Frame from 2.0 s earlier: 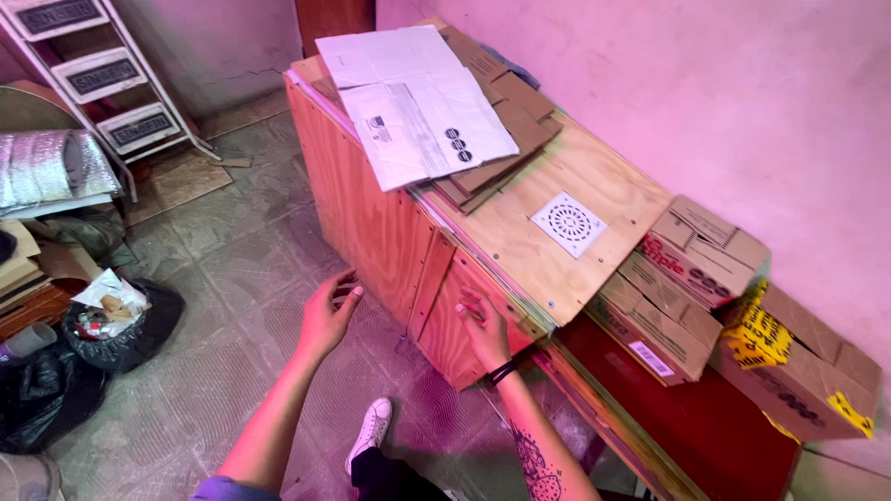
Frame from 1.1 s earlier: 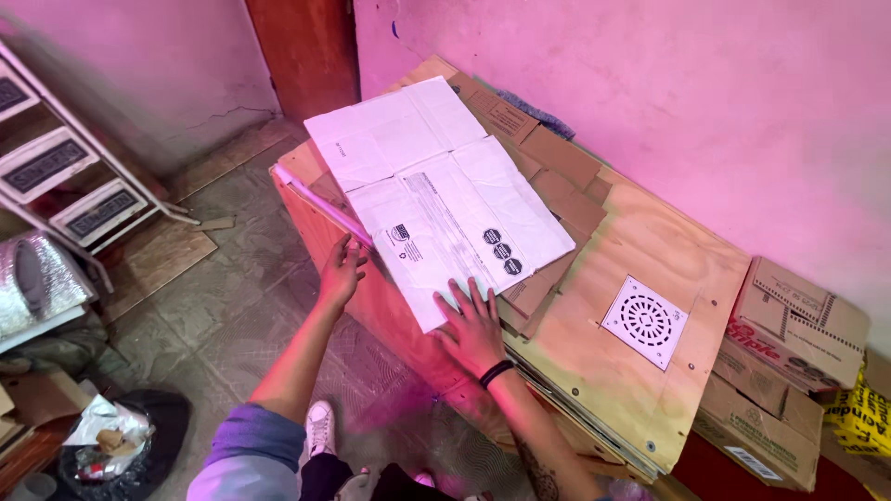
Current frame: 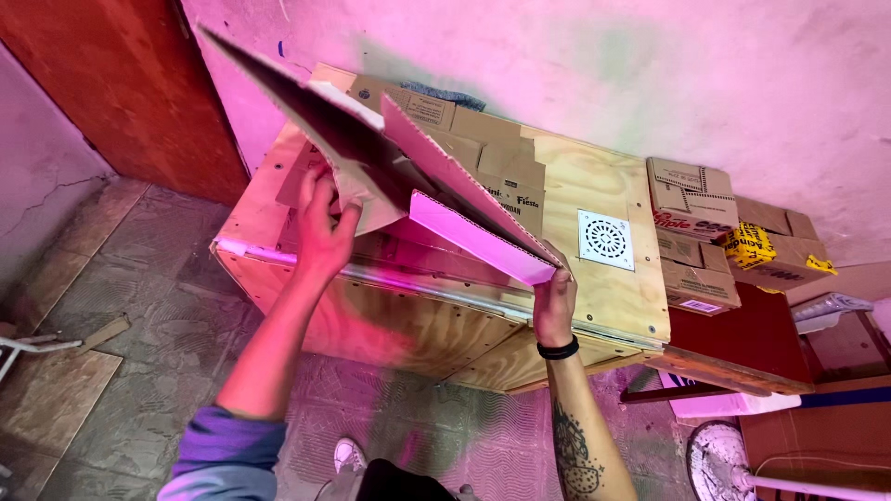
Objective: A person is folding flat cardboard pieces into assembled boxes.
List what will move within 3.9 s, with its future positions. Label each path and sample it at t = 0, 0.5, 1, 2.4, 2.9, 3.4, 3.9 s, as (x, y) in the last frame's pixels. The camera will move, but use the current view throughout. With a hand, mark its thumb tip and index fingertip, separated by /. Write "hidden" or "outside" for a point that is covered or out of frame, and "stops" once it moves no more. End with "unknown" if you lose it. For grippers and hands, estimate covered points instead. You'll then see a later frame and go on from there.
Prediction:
white cardboard box: (397, 164) (491, 145) (467, 162) (464, 151) (452, 149) (472, 155) (478, 157)
left hand: (357, 200)/(343, 193) (351, 141)/(357, 116) (373, 58)/(399, 39) (403, 46)/(395, 36) (368, 38)/(398, 15) (366, 30)/(392, 12) (380, 5)/(410, 22)
right hand: (566, 265)/(539, 236) (588, 247)/(595, 221) (477, 276)/(519, 228) (613, 161)/(590, 164) (570, 186)/(599, 166) (560, 202)/(618, 190) (554, 211)/(627, 195)

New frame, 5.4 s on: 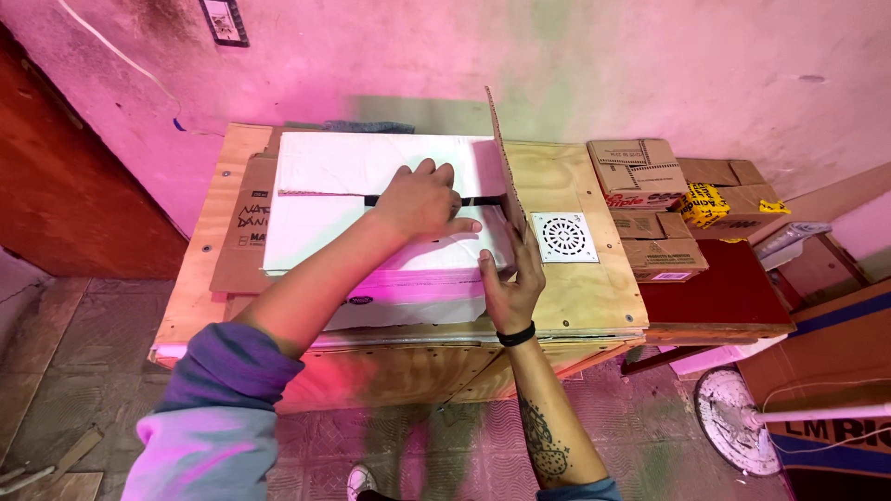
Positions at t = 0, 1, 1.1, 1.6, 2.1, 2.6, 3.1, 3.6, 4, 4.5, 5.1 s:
white cardboard box: (390, 223) (381, 226) (380, 225) (376, 222) (377, 226) (377, 225) (378, 230) (376, 220) (397, 133) (399, 228) (414, 204)
left hand: (476, 225)/(450, 215) (478, 247)/(473, 227) (484, 253)/(480, 233) (496, 253)/(484, 233) (482, 233)/(466, 202) (449, 231)/(444, 190) (322, 198)/(279, 150) (268, 217)/(259, 195) (264, 245)/(240, 203) (288, 280)/(288, 268) (301, 256)/(294, 242)
right hand: (487, 252)/(506, 228) (493, 257)/(507, 262) (490, 259)/(509, 262) (491, 251)/(488, 232) (474, 246)/(485, 246) (473, 236)/(492, 225) (467, 240)/(503, 206) (483, 233)/(498, 199) (502, 253)/(531, 205) (492, 274)/(490, 258) (494, 266)/(488, 253)

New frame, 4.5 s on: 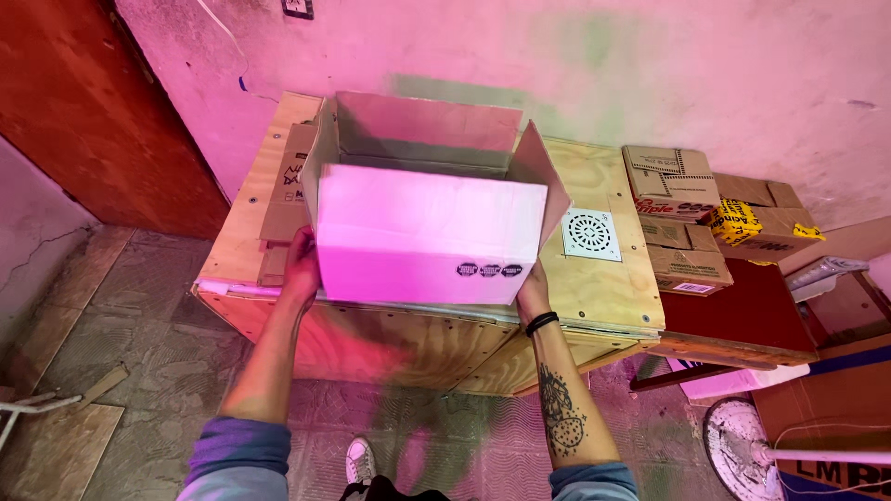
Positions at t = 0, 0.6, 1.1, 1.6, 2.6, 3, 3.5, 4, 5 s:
white cardboard box: (432, 206) (449, 184) (438, 192) (444, 201) (436, 218) (431, 216) (426, 218) (427, 216) (415, 209)
left hand: (324, 240)/(325, 229) (338, 220)/(333, 205) (309, 175)/(316, 166) (365, 122)/(371, 115) (380, 180)/(345, 161) (442, 217)/(442, 205) (505, 244)/(483, 233) (505, 263)/(501, 234) (508, 264)/(506, 237)
right hand: (515, 262)/(515, 247) (517, 255)/(513, 243) (539, 267)/(544, 269) (518, 266)/(523, 252) (504, 269)/(557, 255) (503, 272)/(538, 255) (499, 280)/(514, 260) (497, 270)/(513, 250) (484, 272)/(510, 249)

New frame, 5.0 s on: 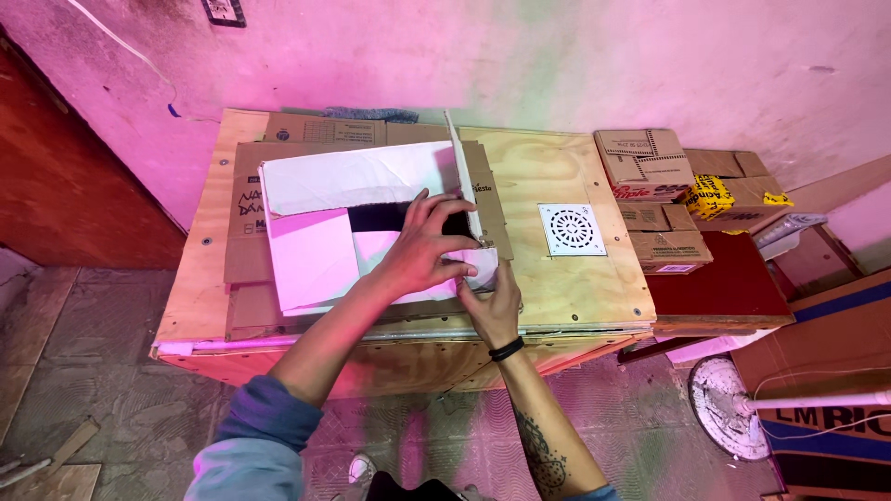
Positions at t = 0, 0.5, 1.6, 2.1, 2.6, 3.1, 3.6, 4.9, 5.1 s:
white cardboard box: (376, 227) (371, 226) (366, 221) (444, 234) (656, 283) (768, 302) (783, 265) (780, 157) (771, 155)
left hand: (481, 276)/(476, 247) (461, 255)/(455, 230) (285, 274)/(256, 255) (348, 286)/(317, 253) (549, 297)/(529, 257) (657, 304)/(646, 269) (687, 271)/(670, 244) (713, 183)/(688, 170) (710, 177)/(684, 166)
right hand: (458, 283)/(482, 256) (465, 265)/(466, 270) (466, 239)/(474, 220) (540, 273)/(551, 242) (721, 355)/(739, 333) (836, 379)/(859, 367) (845, 331)/(859, 322) (804, 190)/(801, 179) (794, 187)/(793, 174)

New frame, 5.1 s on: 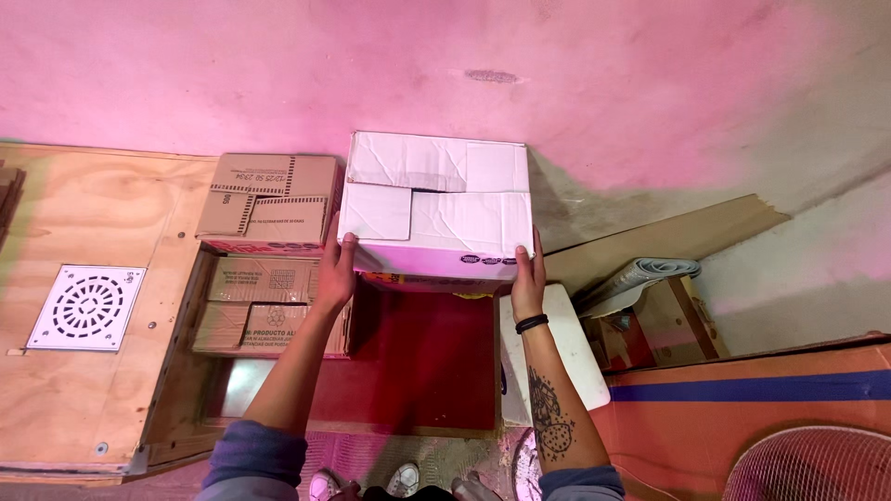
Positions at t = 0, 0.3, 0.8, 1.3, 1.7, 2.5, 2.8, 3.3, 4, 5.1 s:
brown Mayonesa cardboard box: (8, 195) (8, 195) (8, 195) (8, 195) (8, 195) (8, 195) (8, 195) outside (9, 227) outside
left hand: (350, 231)/(339, 210) (350, 225)/(340, 205) (344, 247)/(324, 228) (239, 353)/(236, 322) outside outside outside outside outside outside
right hand: (519, 246)/(536, 225) (520, 242)/(536, 222) (517, 273)/(539, 256) (374, 333)/(374, 312) (224, 488)/(225, 473) outside outside/(1, 487) outside outside/(1, 301) outside

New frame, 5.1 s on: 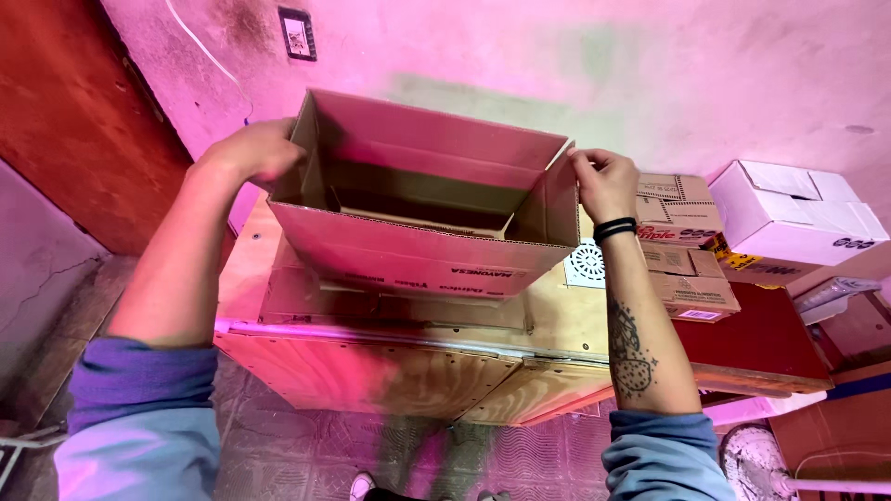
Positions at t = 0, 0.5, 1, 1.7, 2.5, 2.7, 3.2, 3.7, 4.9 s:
brown Mayonesa cardboard box: (425, 202) (421, 213) (428, 211) (433, 214) (433, 218) (433, 217) (434, 214) (436, 216) (437, 221)
left hand: (313, 161)/(311, 150) (306, 174)/(300, 166) (329, 169)/(319, 115) (334, 173)/(337, 131) (331, 136)/(341, 130) (330, 124)/(342, 120) (306, 116)/(337, 113) (346, 179)/(337, 128) (347, 181)/(342, 159)
right hand: (573, 149)/(569, 154) (554, 155)/(552, 157) (543, 221)/(557, 211) (528, 219)/(610, 204) (524, 232)/(549, 211) (524, 234)/(550, 213) (526, 235)/(550, 214) (523, 230)/(547, 211) (561, 230)/(558, 236)

